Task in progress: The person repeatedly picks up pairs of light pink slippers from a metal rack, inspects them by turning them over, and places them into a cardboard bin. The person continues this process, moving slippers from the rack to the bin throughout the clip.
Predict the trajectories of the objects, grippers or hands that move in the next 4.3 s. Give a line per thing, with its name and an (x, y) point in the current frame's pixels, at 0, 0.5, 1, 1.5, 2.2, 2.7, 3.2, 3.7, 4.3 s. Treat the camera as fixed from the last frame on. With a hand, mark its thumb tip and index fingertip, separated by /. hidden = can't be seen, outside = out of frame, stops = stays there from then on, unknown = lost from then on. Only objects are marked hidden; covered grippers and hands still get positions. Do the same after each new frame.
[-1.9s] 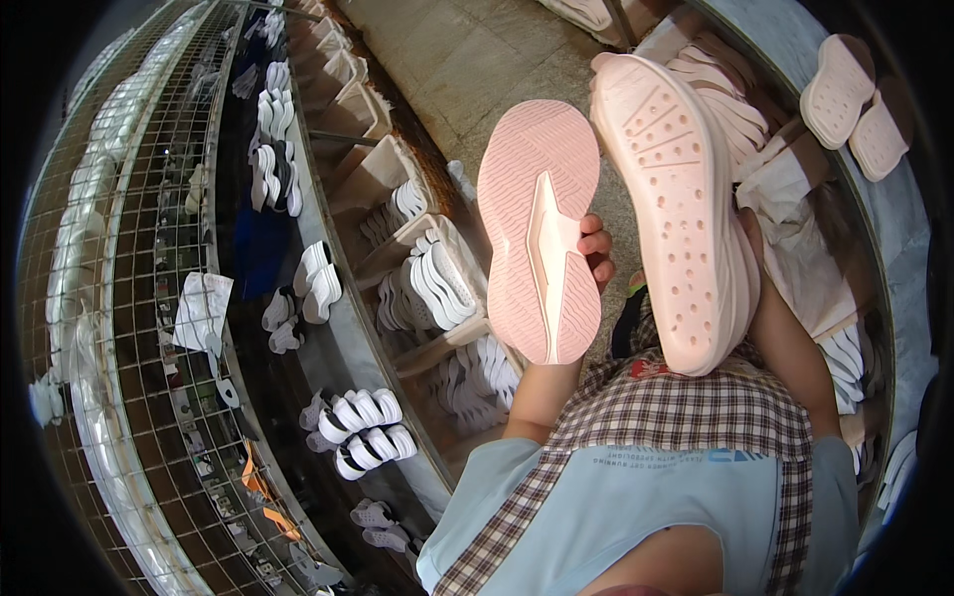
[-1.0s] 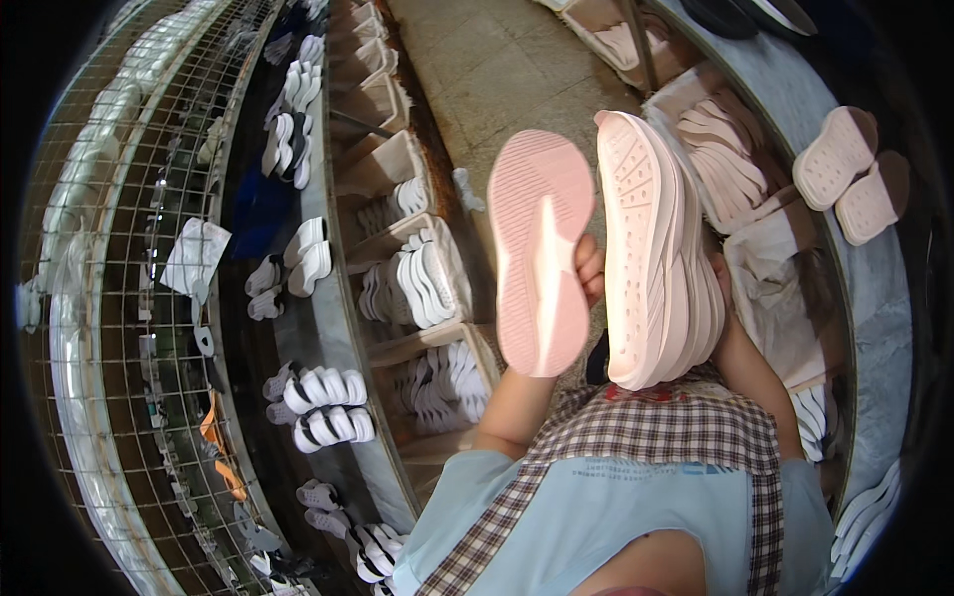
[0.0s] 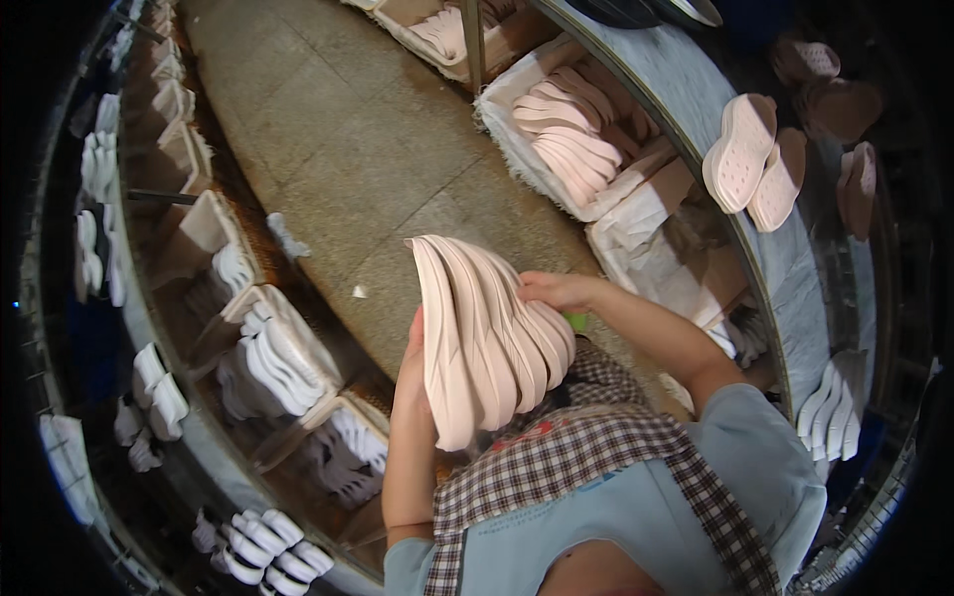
stack of pink soles: (484, 340) (527, 201) (643, 89) (655, 123) hidden hidden hidden hidden hidden
stack of pink soles: (857, 191) (857, 191) (857, 191) (857, 191) (857, 191) (857, 191) (840, 212) (818, 237) (785, 293)
left hand: (439, 321)/(441, 299) (528, 234)/(505, 195) (635, 122)/(619, 100) (624, 156)/(610, 136) (476, 272)/(468, 258) (475, 275)/(467, 256) (537, 264)/(527, 237) (676, 262)/(687, 224) (793, 316)/(803, 253)
right hand: (512, 295)/(505, 292) (551, 187)/(544, 189) (661, 61)/(667, 64) (657, 101)/(669, 99) (520, 273)/(518, 267) (826, 137)/(826, 141) (824, 131)/(807, 121) (800, 280)/(792, 271) (767, 353)/(758, 315)

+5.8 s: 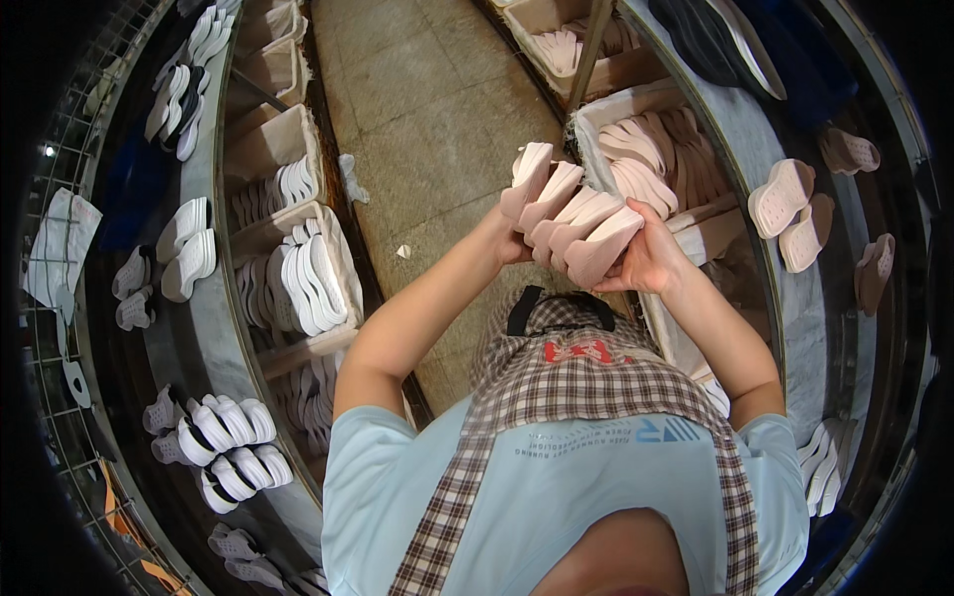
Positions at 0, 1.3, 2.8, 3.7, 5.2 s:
stack of pink soles: (571, 221) (720, 185) (782, 239) (798, 221) (663, 177)
light pink sole: hidden (821, 310) (840, 339) stops
left hand: (547, 164)/(575, 174) (719, 187)/(728, 190) (747, 223)/(780, 211) (759, 203)/(788, 193) (645, 200)/(638, 143)
right hand: (632, 198)/(588, 219) (824, 345)/(819, 302) (582, 325)/(583, 322) (585, 317)/(588, 316) (801, 350)/(803, 353)

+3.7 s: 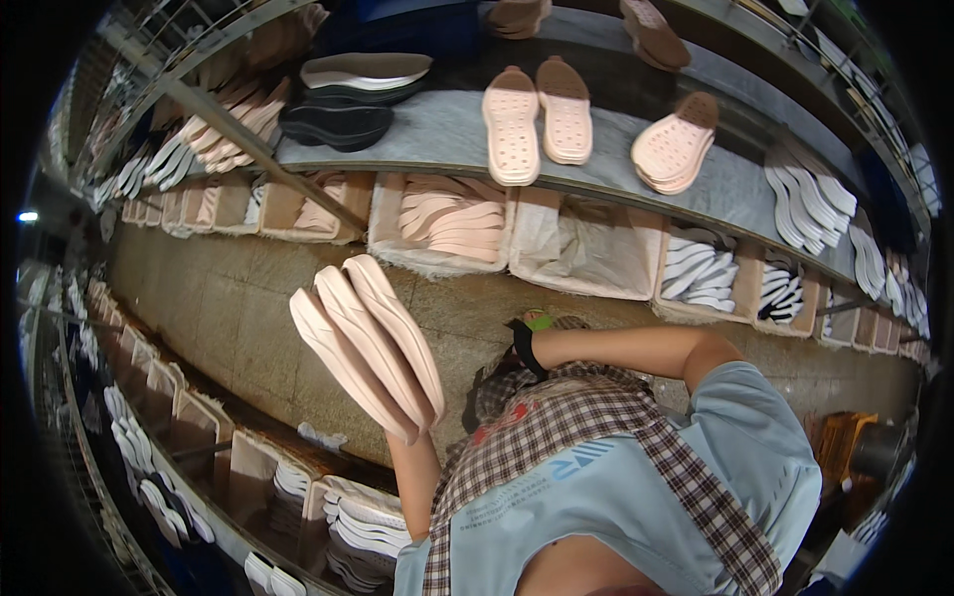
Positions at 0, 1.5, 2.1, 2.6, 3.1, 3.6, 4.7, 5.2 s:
stack of pink soles: (368, 347) (389, 307) (389, 316) (379, 325) (386, 327) (388, 326) (372, 311) (375, 314)
light pink sole: (674, 140) (674, 140) (670, 133) (654, 109) (726, 134) (737, 144) (717, 151) (717, 151)
left hand: (386, 311)/(381, 284) (420, 305)/(371, 282) (422, 313)/(395, 288) (409, 324)/(369, 301) (419, 324)/(391, 298) (419, 323)/(386, 299) (404, 294)/(380, 257) (411, 295)/(373, 266)
right hand: (525, 363)/(528, 359) (672, 178)/(677, 176) (662, 162)/(669, 166) (666, 135)/(665, 138) (721, 170)/(702, 166) (730, 134)/(708, 133) (497, 361)/(494, 362) (510, 382)/(513, 383)

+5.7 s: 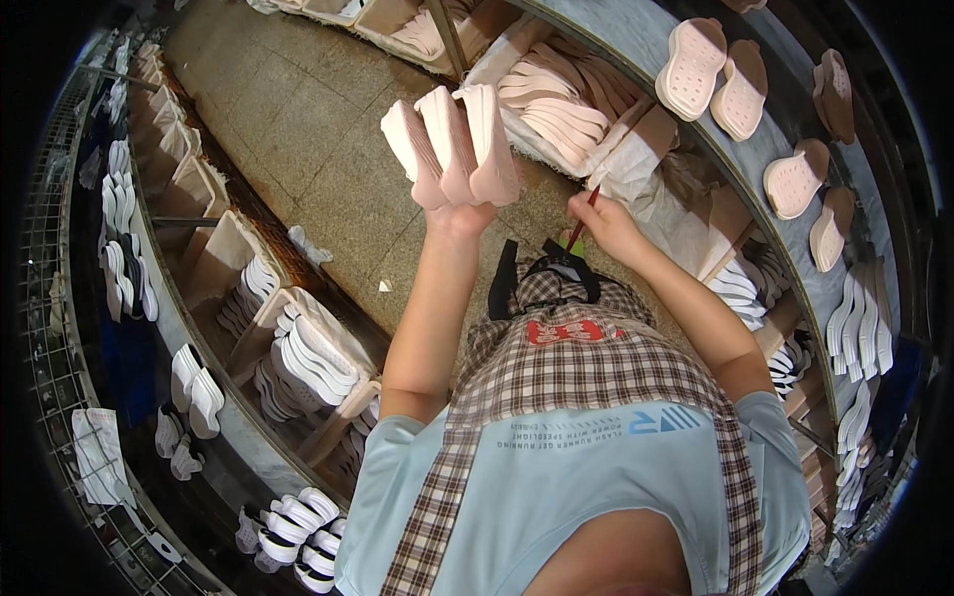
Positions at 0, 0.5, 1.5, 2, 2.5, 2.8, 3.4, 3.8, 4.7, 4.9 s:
stack of pink soles: (452, 149) (461, 139) (517, 112) (485, 129) (455, 146) (461, 135) (475, 171) (482, 101) (492, 140) (475, 155)
light pink sole: (796, 179) (796, 179) (781, 144) (578, 93) (546, 106) (567, 89) (506, 139) hidden hidden hidden
left hand: (504, 153)/(485, 109) (503, 133)/(499, 94) (565, 120)/(552, 80) (505, 125)/(528, 108) (449, 126)/(475, 106) (425, 146)/(451, 125) (424, 197)/(456, 175) (411, 239)/(433, 212) (358, 249)/(382, 190) (387, 226)/(393, 200)
right hand: (567, 209)/(568, 218) (575, 279)/(568, 269) (780, 202)/(787, 171) (621, 175)/(616, 130) (574, 178)/(573, 127) (561, 182)/(554, 119) (549, 161)/(524, 134) (574, 107)/(488, 105) (545, 137)/(488, 140) (528, 157)/(483, 142)

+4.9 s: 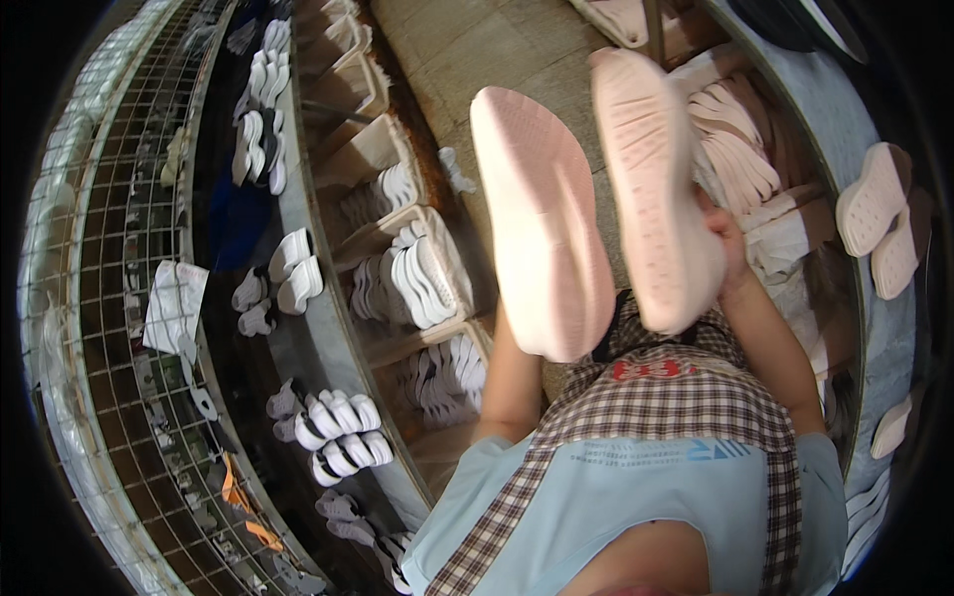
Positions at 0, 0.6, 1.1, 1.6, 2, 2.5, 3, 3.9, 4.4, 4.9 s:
stack of pink soles: (656, 191) (647, 207) (610, 231) (747, 306) (752, 328) (740, 236) (679, 225) (644, 209) (664, 171) (751, 150)
light pink sole: (872, 198) (872, 198) (872, 198) (872, 198) (873, 188) (859, 113) (823, 140) (669, 174) (650, 141) (722, 102)
left hand: (549, 224)/(564, 197) (488, 225)/(524, 198) (588, 211)/(583, 158) (781, 257)/(809, 188) (823, 227)/(843, 224) (805, 26)/(821, 43) outside/(790, 28) (669, 170)/(692, 197) (679, 166)/(673, 179) (732, 118)/(722, 123)
right hand: (703, 220)/(668, 181) (696, 234)/(656, 199) (661, 232)/(644, 199) (759, 314)/(738, 283) (752, 354)/(746, 324) (768, 246)/(769, 227) (692, 242)/(705, 232) (626, 216)/(670, 250) (625, 171)/(665, 200) (706, 120)/(721, 165)

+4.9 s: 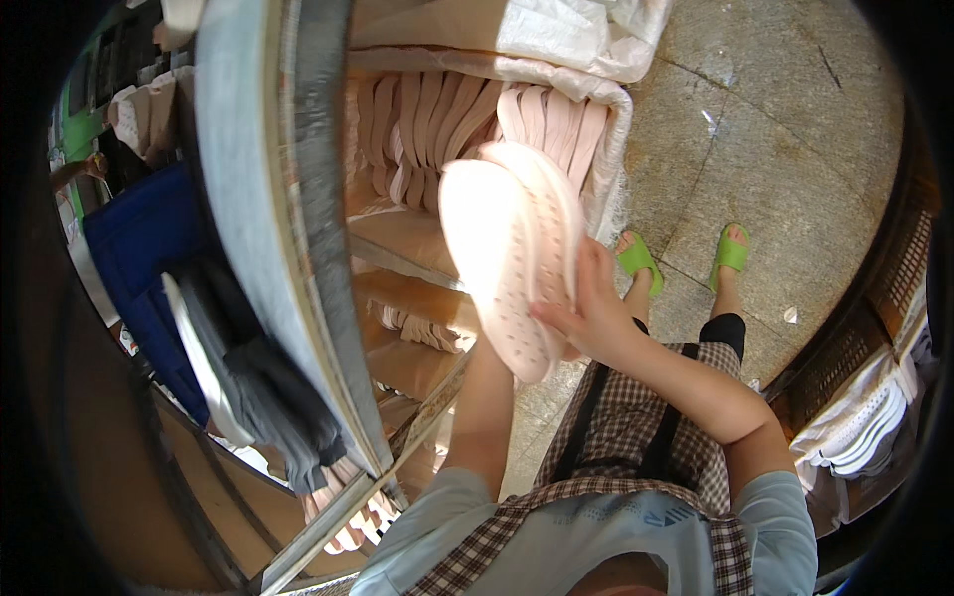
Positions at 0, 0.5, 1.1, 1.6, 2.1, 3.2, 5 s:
stack of pink soles: (511, 256) (359, 185) (389, 158) (380, 168) hidden hidden hidden
light pink sole: (492, 268) (333, 207) hidden hidden hidden hidden hidden
left hand: (498, 235)/(518, 231) (317, 192)/(324, 195) (365, 183)/(328, 186) (601, 300)/(598, 266) (146, 177)/(118, 184) outside unknown
right hand: (539, 300)/(580, 220) (367, 222)/(379, 167) (422, 206)/(418, 192) (656, 312)/(656, 304) (845, 311)/(845, 304) (836, 246)/(836, 242) unknown

